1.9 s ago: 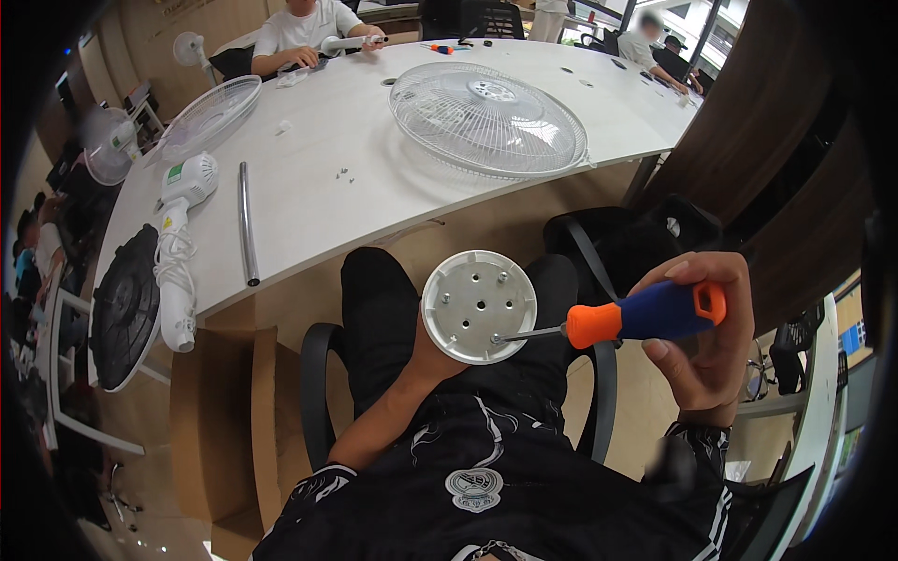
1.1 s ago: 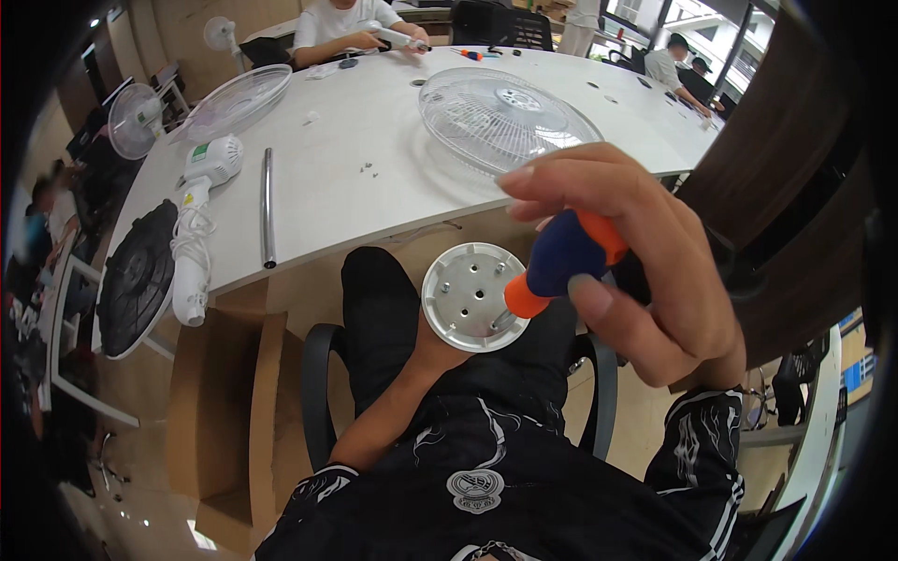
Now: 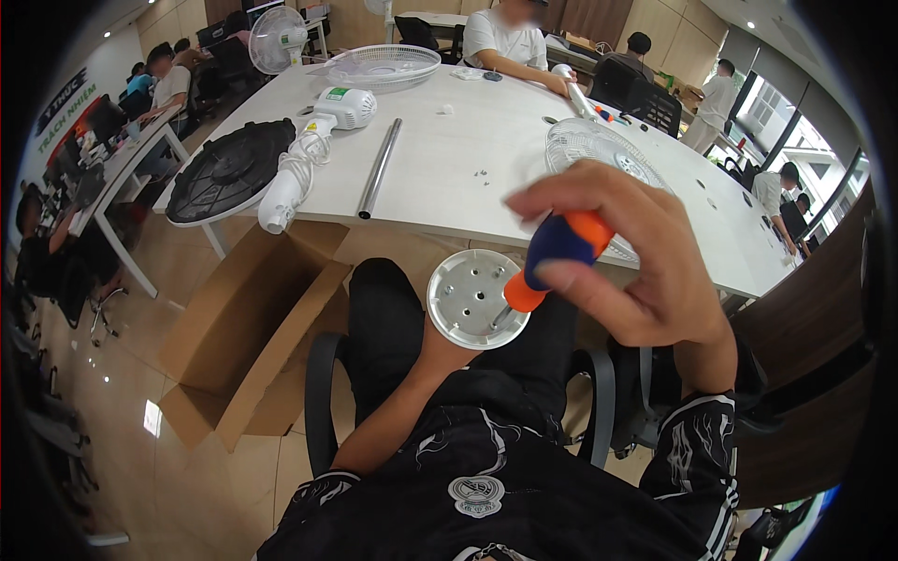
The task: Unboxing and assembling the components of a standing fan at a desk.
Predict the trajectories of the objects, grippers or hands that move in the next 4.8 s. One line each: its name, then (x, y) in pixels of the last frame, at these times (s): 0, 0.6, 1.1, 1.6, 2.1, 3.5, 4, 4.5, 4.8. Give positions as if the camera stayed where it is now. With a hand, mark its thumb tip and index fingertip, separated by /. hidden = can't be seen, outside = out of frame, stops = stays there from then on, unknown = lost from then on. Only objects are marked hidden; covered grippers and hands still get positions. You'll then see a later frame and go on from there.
blue and orange screwdriver: (553, 255) (579, 269) (610, 272) (620, 269) (611, 280) (574, 216) (563, 220) (571, 221) (556, 219)
white fan column with round metal end plate: (478, 297) (492, 298) (519, 300) (532, 305) (538, 312) (504, 300) stops
left hand: (502, 330)/(472, 274) (512, 335)/(488, 274) (527, 339)/(518, 284) (539, 345)/(534, 286) (546, 354)/(541, 286) (522, 337)/(495, 272) (527, 336)/(501, 270) stops
right hand: (542, 293)/(549, 210) (560, 316)/(582, 232) (580, 289)/(609, 223) (617, 294)/(631, 218) (597, 323)/(599, 241) (576, 224)/(587, 155) (564, 229)/(573, 161) (570, 232)/(581, 162) (551, 231)/(552, 146)

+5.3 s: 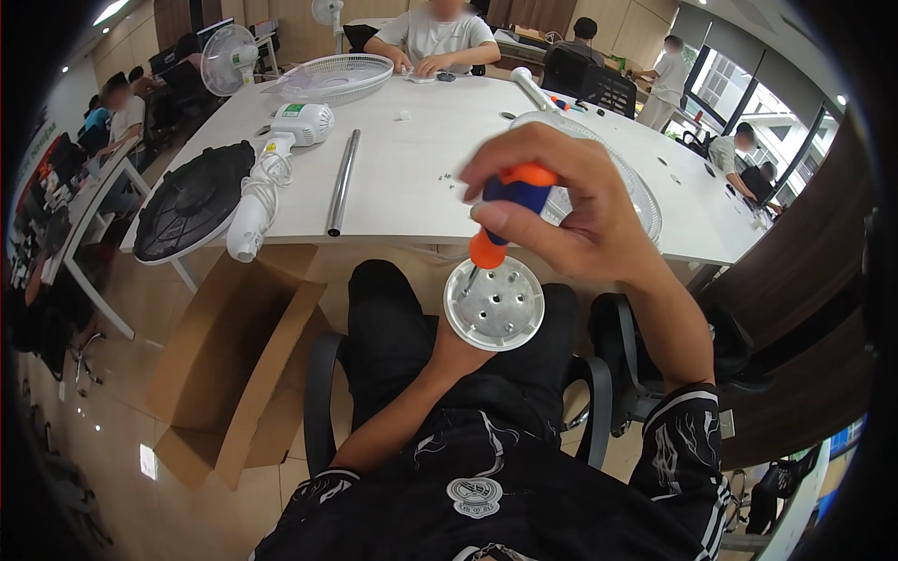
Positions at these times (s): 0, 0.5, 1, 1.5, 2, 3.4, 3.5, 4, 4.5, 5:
blue and orange screwdriver: (504, 215) (504, 208) (460, 256) (490, 230) (525, 207) (569, 217) (564, 223) (539, 238) (491, 240) (523, 231)
white fan column with round metal end plate: (494, 302) (486, 304) (457, 297) (484, 303) (512, 306) (533, 316) (530, 312) (505, 312) (484, 315) (496, 318)
left hand: (515, 337)/(480, 275) (509, 335)/(470, 275) (486, 326)/(446, 279) (510, 331)/(470, 274) (530, 340)/(509, 282) (547, 351)/(539, 294) (546, 347)/(535, 289) (530, 341)/(503, 287) (511, 338)/(477, 288) (523, 341)/(494, 290)
right hand: (475, 213)/(480, 155) (466, 214)/(473, 155) (441, 278)/(453, 219) (462, 230)/(470, 179) (514, 208)/(522, 156) (549, 216)/(573, 166) (548, 233)/(562, 164) (519, 261)/(531, 181) (470, 268)/(470, 185) (492, 237)/(521, 171)

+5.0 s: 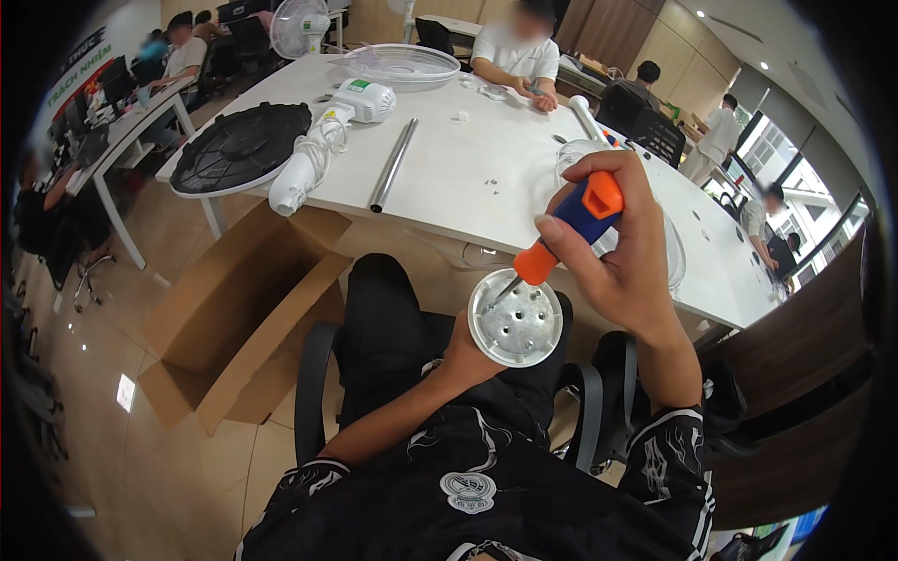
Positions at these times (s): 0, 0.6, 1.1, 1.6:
blue and orange screwdriver: (565, 229) (654, 263) (668, 283) (673, 287)
white fan column with round metal end plate: (515, 317) (536, 320) (551, 330) (555, 333)
left hand: (535, 344)/(518, 290) (546, 356)/(541, 304) (551, 370)/(557, 311) (555, 373)/(563, 314)
right hand: (539, 228)/(573, 177) (661, 246)/(686, 224) (678, 265)/(703, 247) (679, 274)/(705, 252)

